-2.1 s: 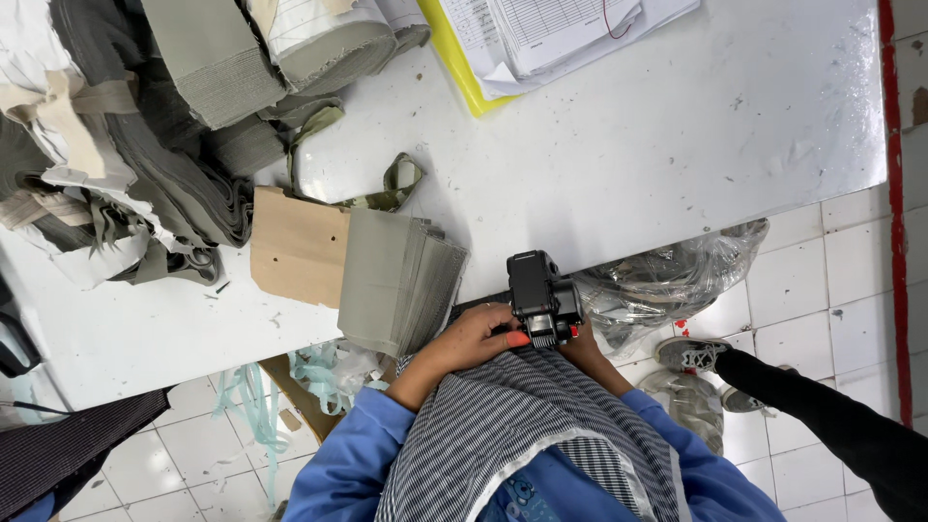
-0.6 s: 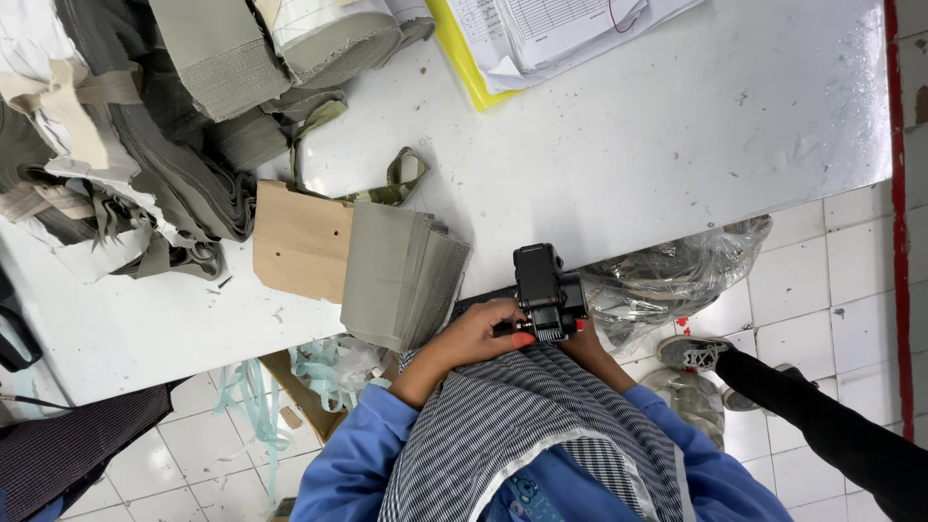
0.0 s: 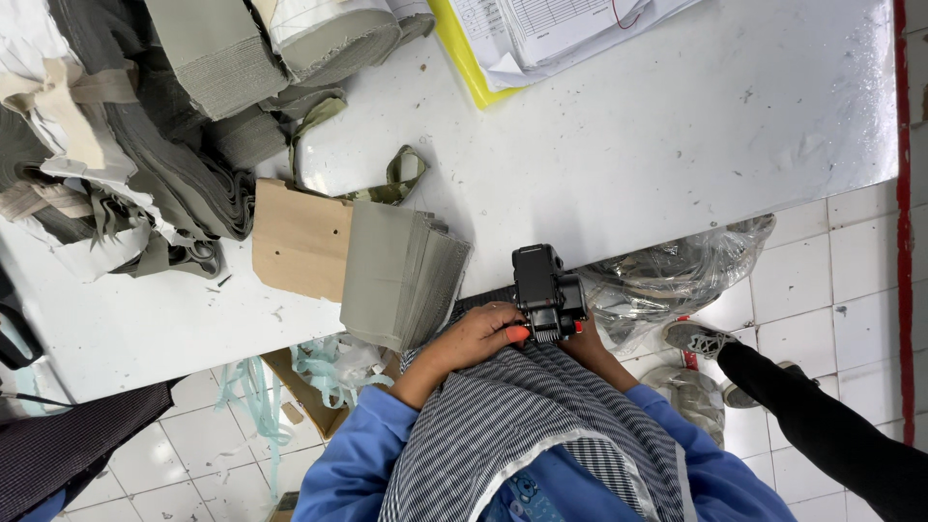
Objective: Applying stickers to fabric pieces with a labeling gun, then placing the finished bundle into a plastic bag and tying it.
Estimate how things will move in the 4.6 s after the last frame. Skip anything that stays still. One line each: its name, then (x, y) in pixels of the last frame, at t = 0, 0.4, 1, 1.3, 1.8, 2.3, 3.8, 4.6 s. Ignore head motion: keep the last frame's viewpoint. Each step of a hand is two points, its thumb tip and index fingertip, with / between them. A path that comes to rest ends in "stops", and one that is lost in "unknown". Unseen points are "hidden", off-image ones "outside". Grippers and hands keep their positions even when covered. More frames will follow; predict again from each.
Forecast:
black labeling gun with light blue roll: (545, 294) (544, 295) (542, 297) (541, 297) (539, 296) (539, 297) (462, 291) (413, 306)
stack of grey-green fabric pieces: (400, 276) (400, 276) (400, 276) (400, 276) (400, 276) (400, 276) (352, 294) (317, 269)
left hand: (528, 340)/(527, 340) (530, 341)/(529, 337) (531, 350)/(522, 345) (528, 334)/(527, 344) (529, 344)/(519, 340) (526, 345)/(514, 344) (282, 320)/(291, 323) (347, 348)/(332, 333)
right hand: (543, 338)/(552, 311) (544, 335)/(550, 307) (541, 326)/(562, 295) (543, 307)/(572, 290) (530, 324)/(558, 286) (536, 329)/(558, 296) (489, 376)/(510, 350) (455, 388)/(459, 343)

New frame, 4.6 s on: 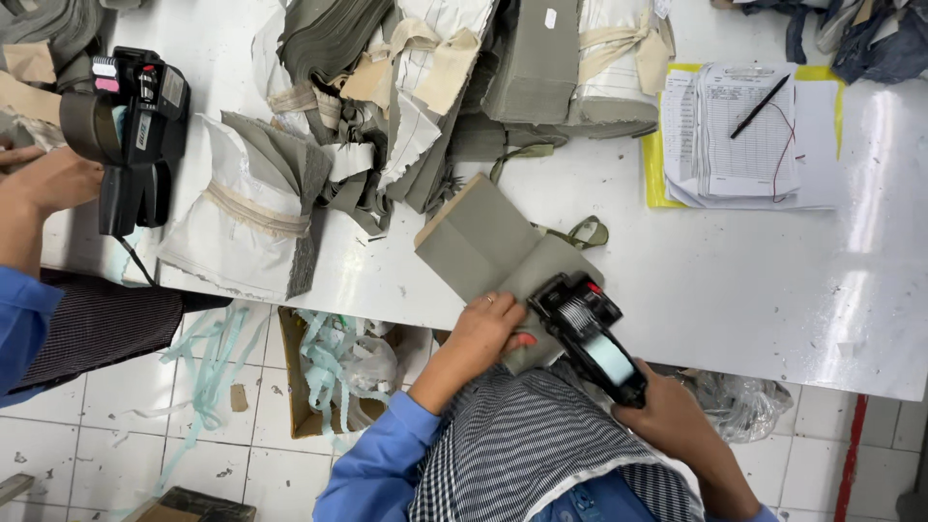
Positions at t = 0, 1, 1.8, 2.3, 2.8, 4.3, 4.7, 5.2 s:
black labeling gun with light blue roll: (589, 335) (615, 343) (615, 338) (599, 338) (584, 338) (609, 342) (636, 335) (608, 365)
left hand: (536, 344)/(517, 326) (502, 292)/(477, 304) (512, 295)/(496, 302) (471, 274)/(453, 279) (533, 325)/(503, 319) (498, 297)/(484, 303) (528, 322)/(515, 324) (542, 336)/(523, 334)
right hand: (615, 419)/(615, 384) (619, 425)/(631, 400) (615, 420)/(627, 402) (603, 422)/(618, 373) (589, 419)/(609, 366) (606, 421)/(621, 387) (628, 419)/(642, 415) (623, 441)/(626, 395)

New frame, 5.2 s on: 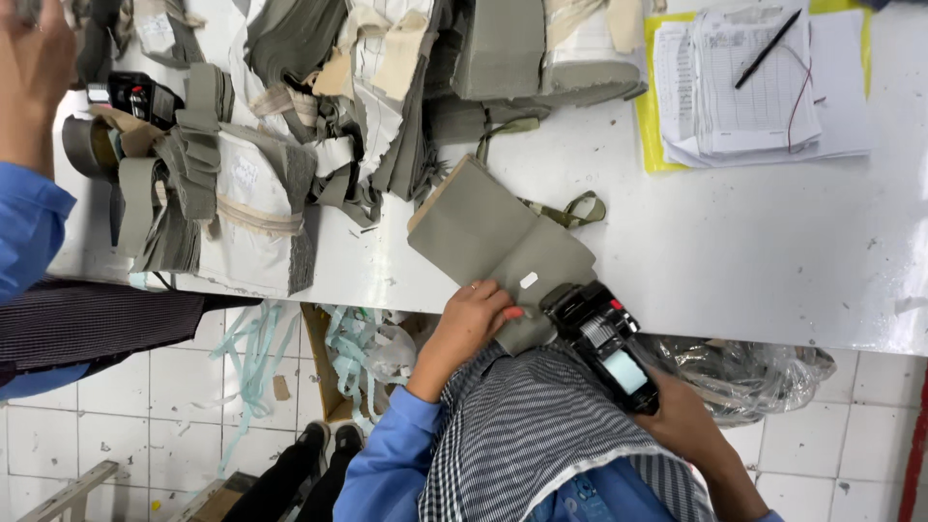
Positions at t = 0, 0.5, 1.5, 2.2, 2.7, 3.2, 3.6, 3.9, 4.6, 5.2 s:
black labeling gun with light blue roll: (603, 344) (574, 329) (576, 335) (593, 342) (576, 337) (589, 347) (588, 348) (584, 340) (611, 341) (579, 344)
left hand: (523, 319)/(505, 320) (530, 333)/(508, 321) (527, 345)/(502, 321) (474, 303)/(453, 303) (528, 357)/(501, 323) (519, 333)/(499, 332) (522, 338)/(503, 334) (519, 338)/(489, 331) (459, 285)/(443, 285) (532, 357)/(504, 331)
right hand: (621, 420)/(625, 372) (594, 408)/(603, 364) (592, 411)/(609, 372) (598, 412)/(611, 372) (590, 411)/(603, 369) (613, 420)/(618, 369) (608, 422)/(617, 371) (597, 410)/(608, 365) (612, 416)/(626, 379) (599, 415)/(611, 365)

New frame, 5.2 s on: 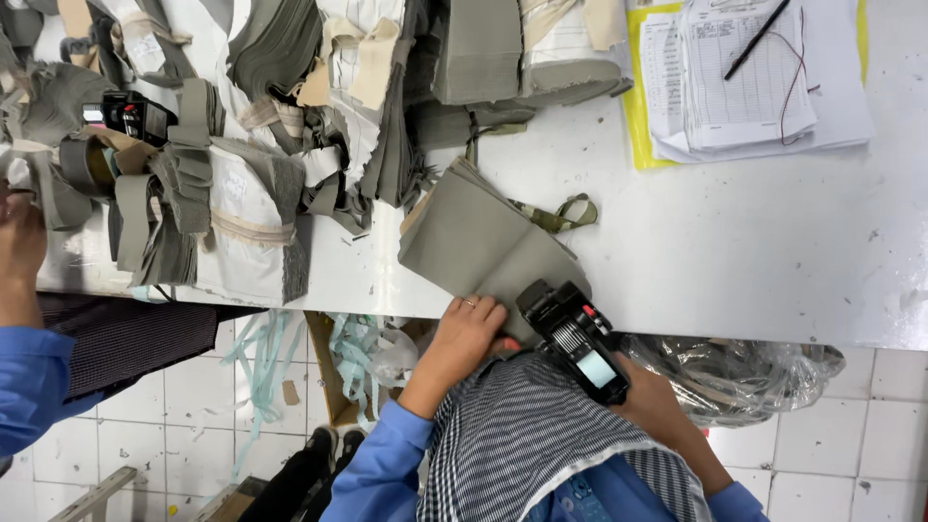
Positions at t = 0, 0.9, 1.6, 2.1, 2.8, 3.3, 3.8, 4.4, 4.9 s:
black labeling gun with light blue roll: (577, 341) (583, 345) (597, 346) (582, 341) (609, 337) (596, 346) (582, 344) (600, 346) (607, 340)
left hand: (525, 355)/(497, 330) (516, 339)/(496, 329) (457, 299)/(443, 305) (518, 356)/(492, 334) (455, 289)/(438, 291) (443, 292)/(427, 297) (507, 334)/(477, 327) (509, 323)/(486, 324) (465, 301)/(452, 300)
right hand: (597, 412)/(609, 362) (606, 415)/(612, 370) (595, 411)/(612, 374) (589, 411)/(601, 366) (611, 414)/(629, 401) (597, 414)/(616, 376) (599, 409)/(602, 372) (608, 418)/(622, 368) (611, 416)/(627, 408)

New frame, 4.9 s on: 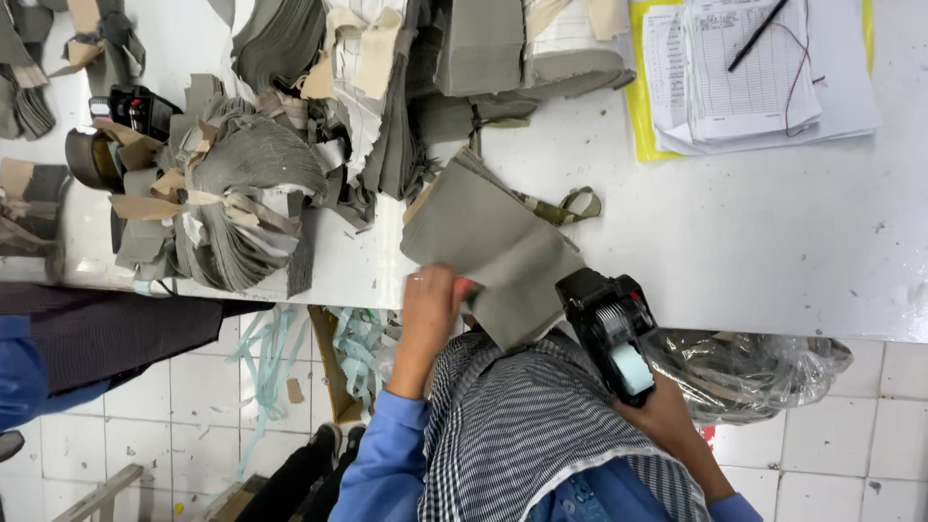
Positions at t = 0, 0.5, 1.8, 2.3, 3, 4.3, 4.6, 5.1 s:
black labeling gun with light blue roll: (610, 332) (602, 336) (607, 330) (593, 343) (606, 344) (604, 335) (582, 344) (693, 209)
left hand: (466, 291)/(454, 290) (440, 281)/(426, 286) (450, 281)/(437, 287) (463, 295)/(446, 293) (498, 309)/(476, 315) (481, 292)/(457, 305) (518, 321)/(503, 307) (521, 319)/(502, 309)
right hand: (614, 408)/(631, 399) (608, 409)/(624, 367) (612, 405)/(625, 376) (590, 404)/(608, 372) (610, 415)/(623, 383) (607, 407)/(620, 374) (598, 407)/(610, 376) (694, 261)/(754, 227)

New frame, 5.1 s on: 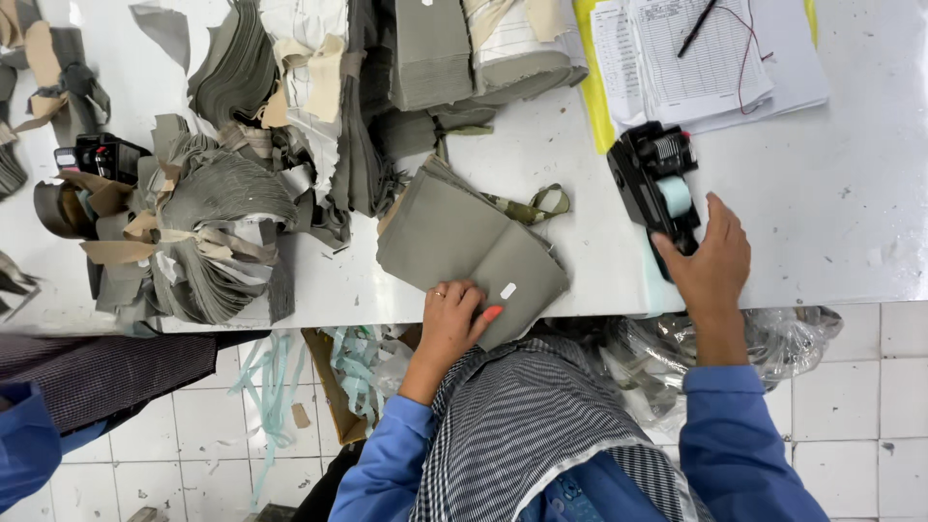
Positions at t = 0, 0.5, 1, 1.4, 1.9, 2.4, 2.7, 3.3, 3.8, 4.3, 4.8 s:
black labeling gun with light blue roll: (657, 193) (658, 180) (658, 180) (658, 180) (658, 270) (533, 264) (580, 267) (542, 261) (522, 271) (529, 285) (549, 292)
stack of grey-green fabric pieces: (471, 252) (471, 257) (450, 249) (447, 255) (443, 257) (441, 256) (445, 258) (439, 258) (434, 254) (443, 252) (438, 258)
left hand: (500, 319)/(481, 311) (510, 279)/(492, 245) (480, 246)/(468, 225) (514, 274)/(496, 227) (468, 307)/(456, 305) (478, 323)/(458, 300) (439, 288)/(433, 296) (413, 285)/(402, 292) (465, 308)/(445, 300) (481, 316)/(461, 302) (469, 307)/(455, 311)
right hand: (660, 243)/(713, 203) (553, 298)/(570, 288) (478, 258)/(498, 234) (679, 235)/(741, 190) (649, 336)/(661, 334) (555, 350)/(566, 328) (592, 353)/(614, 336) (564, 352)/(583, 333) (544, 360)/(565, 340) (558, 370)/(580, 342) (584, 375)/(590, 362)

